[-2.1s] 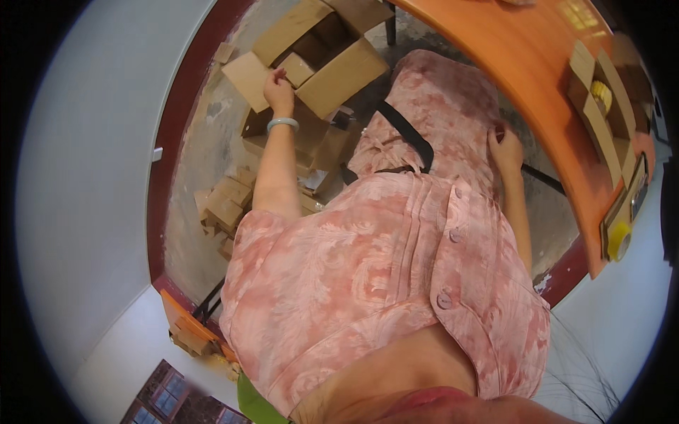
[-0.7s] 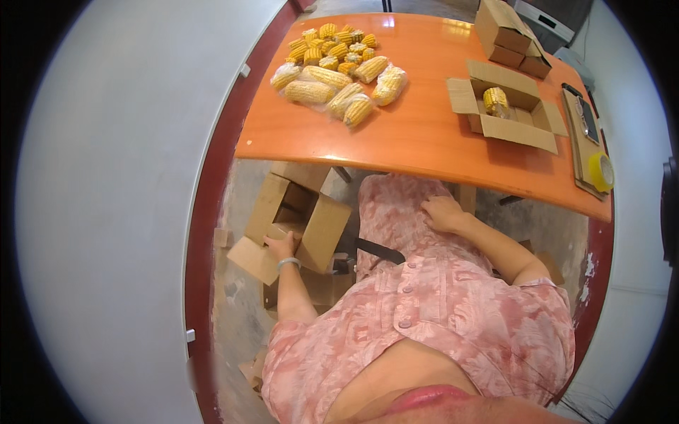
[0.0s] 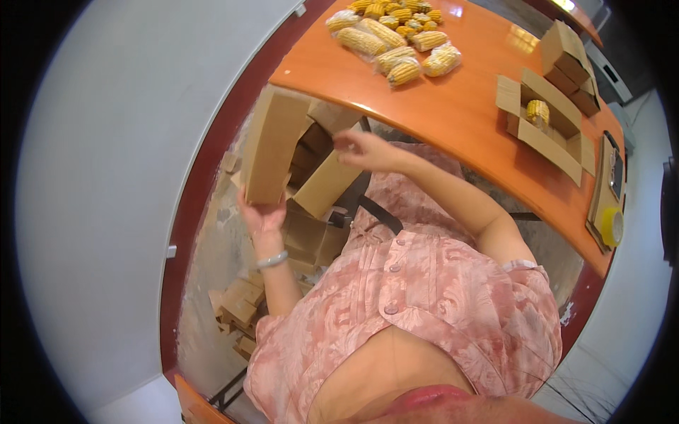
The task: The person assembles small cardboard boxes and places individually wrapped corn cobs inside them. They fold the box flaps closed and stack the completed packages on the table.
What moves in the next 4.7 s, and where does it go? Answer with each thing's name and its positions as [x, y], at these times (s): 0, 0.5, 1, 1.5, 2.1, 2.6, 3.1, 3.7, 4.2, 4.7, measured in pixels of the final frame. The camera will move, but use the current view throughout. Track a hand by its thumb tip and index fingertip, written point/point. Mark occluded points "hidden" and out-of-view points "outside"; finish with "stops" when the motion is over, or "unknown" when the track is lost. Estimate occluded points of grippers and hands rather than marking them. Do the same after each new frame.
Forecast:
small narrow cardboard box: [273, 145] [374, 25] [385, 15] [354, 22] [391, 38] [372, 35] [321, 86] [293, 159] [298, 164] [285, 133]
thick wrapped corn cob: hidden hidden hidden hidden hidden hidden hidden hidden [280, 151] [270, 122]
wrapped deep yellow corn cob: hidden hidden hidden hidden hidden hidden hidden hidden [299, 172] [283, 137]
left hand: [241, 183]/[256, 172] [323, 47]/[346, 46] [337, 36]/[370, 36] [321, 53]/[367, 51] [377, 82]/[413, 86] [364, 62]/[336, 35] [290, 79]/[290, 71] [236, 156]/[253, 137] [263, 180]/[280, 159] [257, 144]/[274, 126]
right hand: [342, 159]/[336, 139] [388, 27]/[377, 29] [402, 40]/[395, 36] [425, 28]/[415, 26] [406, 76]/[403, 46] [371, 79]/[412, 45] [338, 86]/[361, 51] [305, 131]/[295, 133] [324, 156]/[324, 151] [330, 119]/[317, 108]

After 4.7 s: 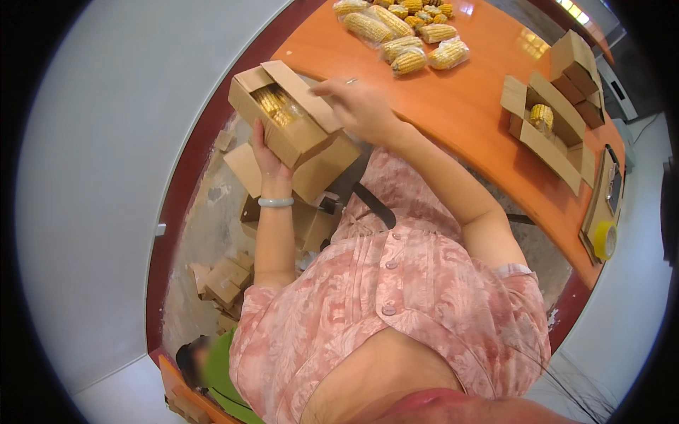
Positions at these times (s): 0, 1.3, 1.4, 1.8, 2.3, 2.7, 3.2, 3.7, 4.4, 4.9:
small narrow cardboard box: [284, 111] [318, 35] [304, 40] [283, 67] [314, 135] [477, 218] [486, 321] [496, 272] stops
wide open cardboard box: [550, 129] [550, 129] [550, 129] [550, 129] [550, 129] [550, 129] [550, 129] [550, 129] [523, 130] [515, 127]
thick wrapped corn cob: [269, 100] [352, 27] stops
wrapped deep yellow corn cob: [282, 116] [341, 36] [342, 49] [338, 48] [345, 50] stops
left hand: [255, 121]/[273, 104] [306, 9]/[306, 29] [290, 15]/[296, 33] [247, 58]/[268, 58] [274, 162]/[293, 144] [378, 188]/[396, 170] [399, 173]/[409, 166] [363, 144]/[370, 142] [369, 110]/[373, 107] [405, 54]/[407, 49]
right hand: [332, 101]/[320, 88] [368, 79]/[373, 70] [369, 76]/[372, 66] [354, 76]/[341, 61] [349, 142]/[347, 127] [510, 216]/[509, 199] [513, 330]/[513, 324] [503, 245]/[503, 238] [506, 144]/[513, 139] [517, 143]/[518, 133]

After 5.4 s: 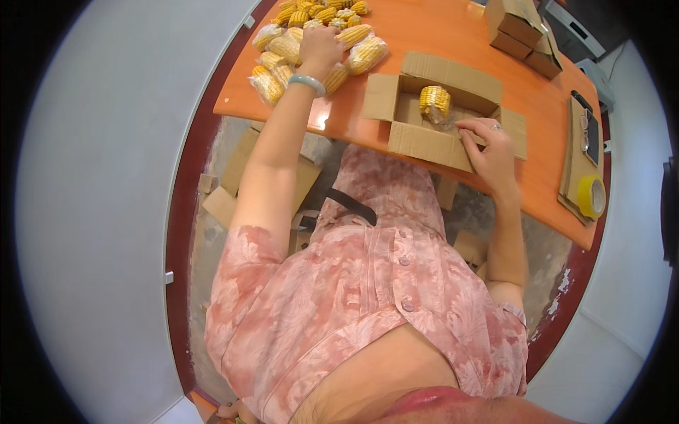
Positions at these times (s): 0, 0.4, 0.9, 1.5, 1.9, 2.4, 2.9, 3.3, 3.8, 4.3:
short stubby wrapped corn piece: [434, 102] [434, 102] [434, 102] [438, 103] [426, 99] [425, 99] [421, 99] [414, 96] stops
wrapped yellow corn cob: [353, 36] [355, 34] [375, 43] [477, 92] [453, 107] stops
left hand: [341, 43]/[337, 33] [347, 45]/[338, 34] [362, 58]/[374, 60] [433, 105]/[445, 89] [422, 104]/[430, 91] [411, 98]/[422, 86] [407, 101]/[417, 86] [394, 99]/[404, 86] [299, 84]/[301, 78] [292, 82]/[292, 74]
right hand: [465, 133]/[463, 126] [462, 142]/[460, 137] [430, 78]/[429, 65] [474, 97]/[482, 88] [460, 116]/[463, 106] [460, 112]/[459, 104] [498, 125]/[497, 113] [551, 178]/[554, 168] [480, 120]/[485, 115] [475, 114]/[481, 111]

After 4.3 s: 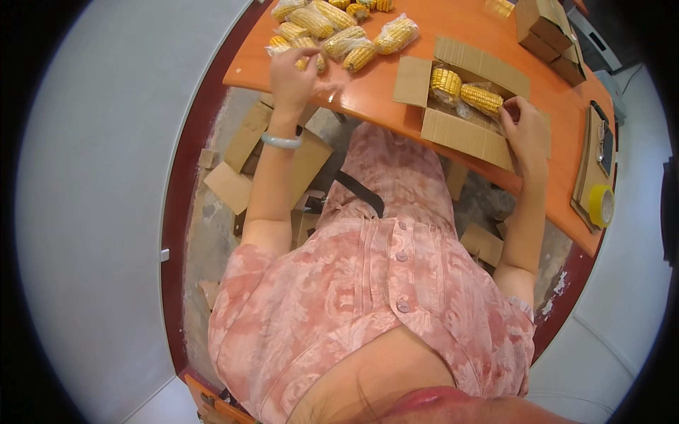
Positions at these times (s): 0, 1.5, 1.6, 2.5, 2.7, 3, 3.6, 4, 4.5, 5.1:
long pale wrapped corn cob: [344, 42] [466, 68] [470, 73] [470, 113] [472, 113] [456, 110] [454, 110] [457, 110] [451, 105] [451, 105]
small wrapped yellow corn cob: [360, 57] [360, 57] [360, 57] [360, 57] [360, 57] [360, 57] [360, 57] [360, 57] [362, 58] [471, 57]
left hand: [314, 55]/[314, 47] [461, 82]/[459, 54] [464, 87]/[463, 59] [390, 75]/[396, 69] [407, 85]/[413, 77] [433, 100]/[438, 92] [434, 108]/[440, 99] [439, 115]/[441, 101] [367, 69]/[360, 47] [469, 81]/[461, 46]
right hand: [502, 110]/[508, 108] [480, 83]/[471, 59] [483, 90]/[473, 67] [480, 121]/[482, 103] [487, 125]/[490, 110] [469, 121]/[471, 106] [490, 111]/[497, 106] [494, 111]/[501, 103] [471, 101]/[472, 89] [471, 70]/[475, 49]

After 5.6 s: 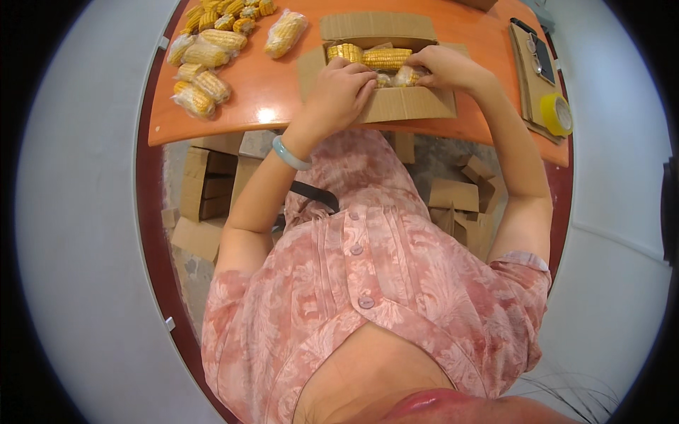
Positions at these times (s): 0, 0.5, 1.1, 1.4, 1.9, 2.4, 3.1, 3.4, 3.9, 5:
wrapped yellow corn cob: [387, 58] [387, 58] [374, 58] [393, 46] [407, 51] [399, 45] [393, 54] [387, 60] stops
left hand: [373, 82]/[374, 75] [373, 87]/[374, 77] [352, 81]/[358, 75] [340, 75]/[347, 66] [363, 62]/[370, 53] [373, 75]/[360, 70] [376, 77]/[361, 70] [371, 76]/[362, 72] [366, 87]/[370, 74] [190, 65]/[183, 74]
right hand: [419, 83]/[411, 68] [409, 67]/[400, 56] [381, 66]/[387, 57] [394, 55]/[404, 35] [407, 49]/[416, 30] [418, 39]/[412, 36] [408, 49]/[405, 44] [396, 60]/[401, 51] [419, 75]/[422, 61] [388, 64]/[385, 53]

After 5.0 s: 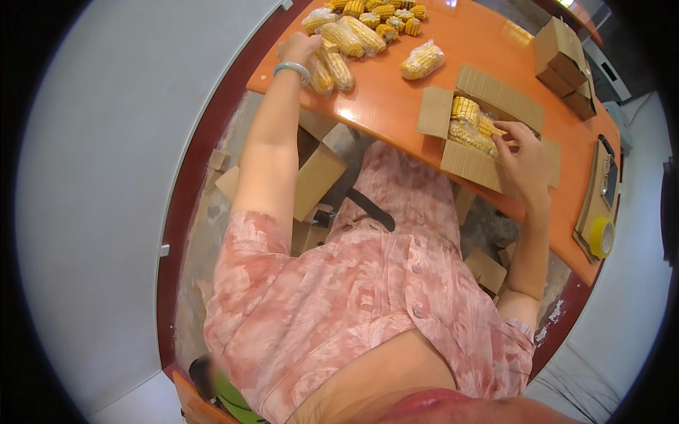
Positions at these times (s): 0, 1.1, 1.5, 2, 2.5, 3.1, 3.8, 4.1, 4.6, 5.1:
thick wrapped corn cob: [308, 45] [359, 61] [456, 106] [519, 143] [522, 149] [522, 147] [530, 140] [532, 130] [504, 137] [501, 128]
left hand: [318, 39]/[306, 43] [343, 52]/[346, 41] [354, 89]/[356, 73] [330, 87]/[331, 77] [330, 94]/[333, 86] [419, 118]/[426, 109] [474, 156]/[481, 143] [505, 142]/[513, 117] [474, 122]/[484, 114] [487, 110]/[496, 112]
right hand: [497, 136]/[498, 125] [370, 82]/[383, 44] [444, 120]/[460, 103] [514, 150]/[527, 155] [523, 154]/[533, 149] [521, 153]/[533, 148] [530, 139]/[541, 135] [545, 127]/[532, 114] [527, 139]/[504, 118] [497, 140]/[508, 124]

